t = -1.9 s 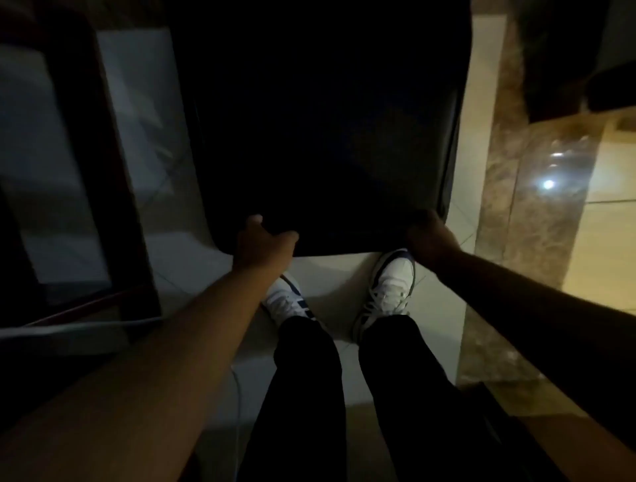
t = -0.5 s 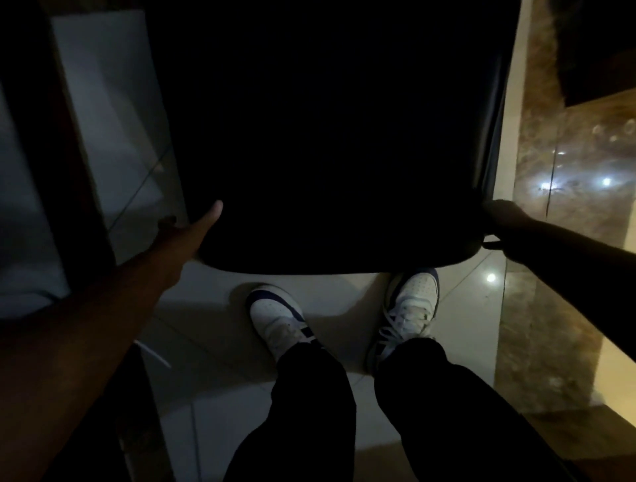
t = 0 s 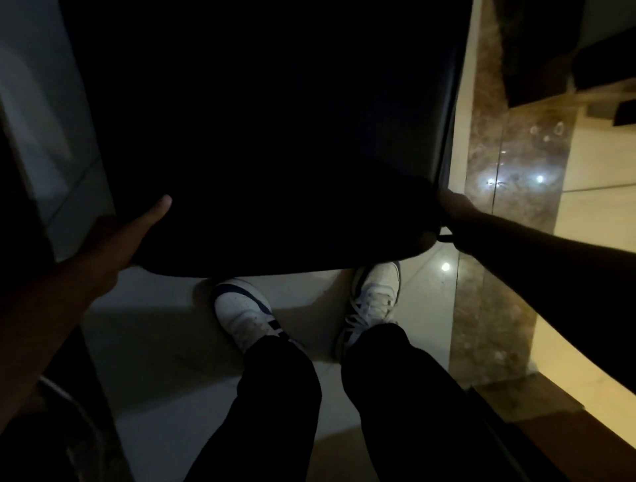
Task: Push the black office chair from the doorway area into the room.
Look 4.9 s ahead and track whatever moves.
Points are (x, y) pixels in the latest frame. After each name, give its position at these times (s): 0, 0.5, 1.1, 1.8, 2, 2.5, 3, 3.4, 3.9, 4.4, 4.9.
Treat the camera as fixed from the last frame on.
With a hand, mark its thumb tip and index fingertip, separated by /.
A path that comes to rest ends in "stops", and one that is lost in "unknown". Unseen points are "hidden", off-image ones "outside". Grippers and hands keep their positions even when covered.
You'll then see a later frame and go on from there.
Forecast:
black office chair: (273, 94) outside hidden hidden hidden hidden hidden hidden hidden hidden hidden
left hand: (171, 198)/(159, 212) outside unknown
right hand: (433, 194)/(427, 203) (564, 155)/(544, 174) unknown

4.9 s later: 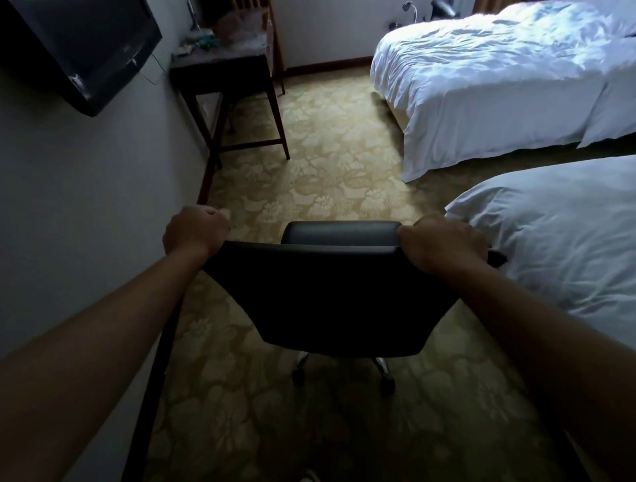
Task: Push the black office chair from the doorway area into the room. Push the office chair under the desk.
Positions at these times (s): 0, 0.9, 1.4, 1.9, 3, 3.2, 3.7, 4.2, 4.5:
black office chair: (343, 290) (329, 128) (347, 81) (351, 49) (371, 10) (365, 7) (361, 2) outside outside
left hand: (226, 215)/(230, 233) (277, 84)/(265, 96) (299, 50)/(291, 65) (323, 34)/(316, 48) (331, 8)/(329, 20) (327, 8)/(324, 14) (340, 4)/(342, 11) outside outside
right hand: (408, 227)/(422, 235) (386, 79)/(392, 93) (388, 38)/(394, 51) (397, 15)/(401, 25) outside outside outside outside outside

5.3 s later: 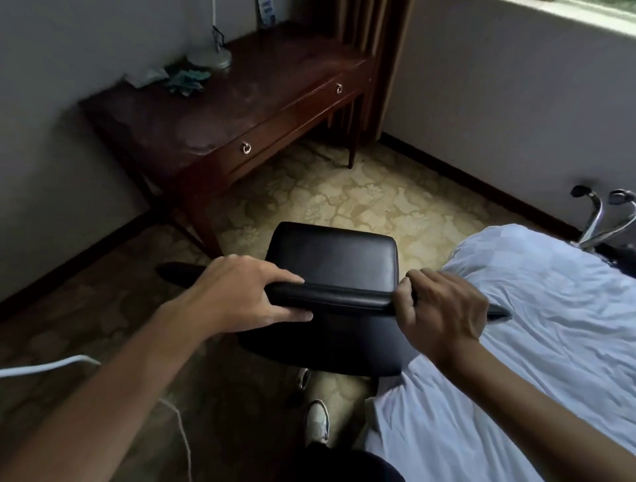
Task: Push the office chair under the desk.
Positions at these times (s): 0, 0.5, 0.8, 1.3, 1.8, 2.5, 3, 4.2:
black office chair: (333, 303) (313, 215) (311, 178) (318, 144) (323, 121) (353, 104) (342, 94) (278, 75)
left hand: (315, 314)/(310, 272) (314, 216)/(301, 205) (324, 173)/(301, 174) (333, 163)/(307, 161) (347, 135)/(325, 143) (365, 109)/(340, 119) (348, 91)/(325, 103) (254, 68)/(232, 79)
right hand: (412, 275)/(420, 303) (383, 187)/(391, 206) (371, 142)/(378, 154) (374, 114)/(382, 123) (348, 112)/(359, 120) (373, 101)/(374, 101) (354, 79)/(353, 81) (265, 54)/(274, 55)

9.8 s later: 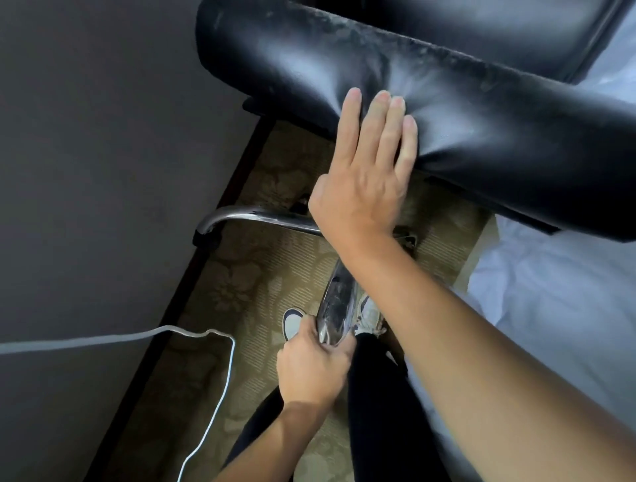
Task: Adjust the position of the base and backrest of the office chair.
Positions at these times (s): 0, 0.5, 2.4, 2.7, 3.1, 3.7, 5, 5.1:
black office chair: (417, 124) (405, 145) (379, 210) (371, 206) (369, 208) (337, 229) (556, 323) (556, 323)
left hand: (352, 328)/(323, 340) (338, 354)/(308, 368) (303, 397)/(278, 402) (295, 393)/(270, 398) (295, 399)/(269, 408) (243, 369)/(235, 351) unknown
right hand: (354, 164)/(368, 93) (334, 194)/(340, 147) (294, 306)/(299, 249) (275, 331)/(272, 281) (249, 324)/(238, 280) (293, 411)/(267, 365) unknown

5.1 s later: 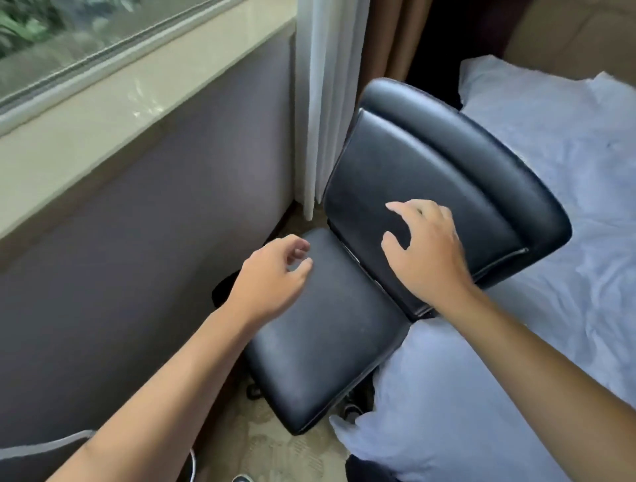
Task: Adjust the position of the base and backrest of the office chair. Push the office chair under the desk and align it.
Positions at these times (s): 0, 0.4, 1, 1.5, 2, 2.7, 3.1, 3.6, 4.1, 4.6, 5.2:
black office chair: (368, 273) (392, 255) (384, 248) (364, 245) (371, 258) (306, 351) (266, 476) outside outside outside outside
left hand: (308, 261)/(311, 251) (451, 86)/(429, 69) (390, 98)/(393, 89) (364, 84)/(350, 84) (381, 89)/(360, 93) (243, 180)/(225, 197) (110, 354)/(95, 375) outside outside outside outside
right hand: (388, 234)/(388, 207) (518, 188)/(539, 197) (495, 178)/(529, 183) (463, 152)/(492, 155) (478, 176)/(507, 184) (391, 271)/(426, 267) (345, 405)/(393, 376) outside outside outside outside

